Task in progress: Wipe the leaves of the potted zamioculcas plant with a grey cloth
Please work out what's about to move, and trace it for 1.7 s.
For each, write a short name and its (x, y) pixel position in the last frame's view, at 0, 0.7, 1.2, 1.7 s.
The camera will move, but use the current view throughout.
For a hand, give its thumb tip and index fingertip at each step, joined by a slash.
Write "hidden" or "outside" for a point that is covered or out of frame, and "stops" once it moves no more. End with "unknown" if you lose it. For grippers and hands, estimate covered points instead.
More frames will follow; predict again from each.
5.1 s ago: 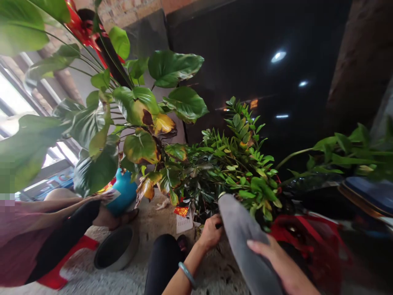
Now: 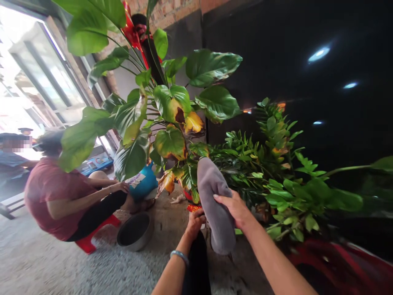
grey cloth: (216, 205) (226, 240) (218, 243) (232, 220)
right hand: (214, 200)/(214, 196) (222, 228)/(222, 225) (212, 222)/(213, 221) (233, 208)/(231, 212)

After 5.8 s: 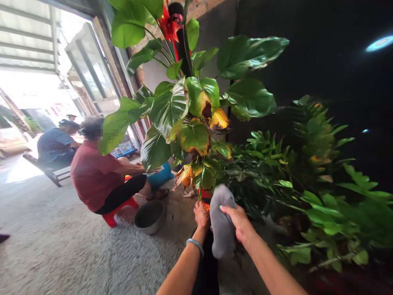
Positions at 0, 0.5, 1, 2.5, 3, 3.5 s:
grey cloth: (222, 220) (234, 230) (236, 241) (254, 230) (236, 231) (240, 239)
right hand: (219, 207)/(221, 205) (228, 216)/(228, 212) (232, 223)/(234, 222) (256, 219)/(258, 219) (233, 216)/(235, 216) (238, 229)/(237, 226)

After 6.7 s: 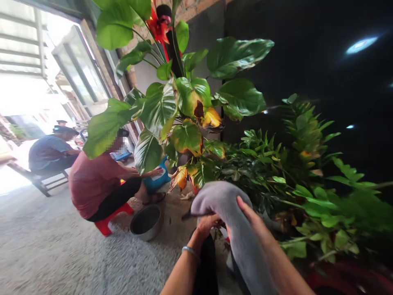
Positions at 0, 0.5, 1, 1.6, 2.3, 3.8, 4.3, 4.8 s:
grey cloth: hidden hidden (245, 236) (253, 226) (239, 240) (229, 233) (216, 217) (234, 244)
left hand: (218, 208)/(219, 212) (223, 217)/(221, 220) (221, 209)/(221, 220) (223, 214)/(221, 218) (221, 215)/(219, 217) (220, 211)/(216, 216) unknown

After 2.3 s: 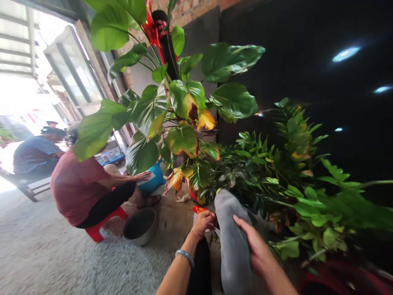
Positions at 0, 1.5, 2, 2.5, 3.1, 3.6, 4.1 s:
grey cloth: (233, 242) (223, 235) (211, 219) (228, 245) (240, 258) (235, 247) (221, 239)
right hand: (229, 216)/(228, 218) (221, 213)/(221, 218) (209, 200)/(208, 203) (221, 220)/(222, 224) (241, 229)/(240, 233) (233, 226)/(234, 228) (217, 220)/(219, 224)

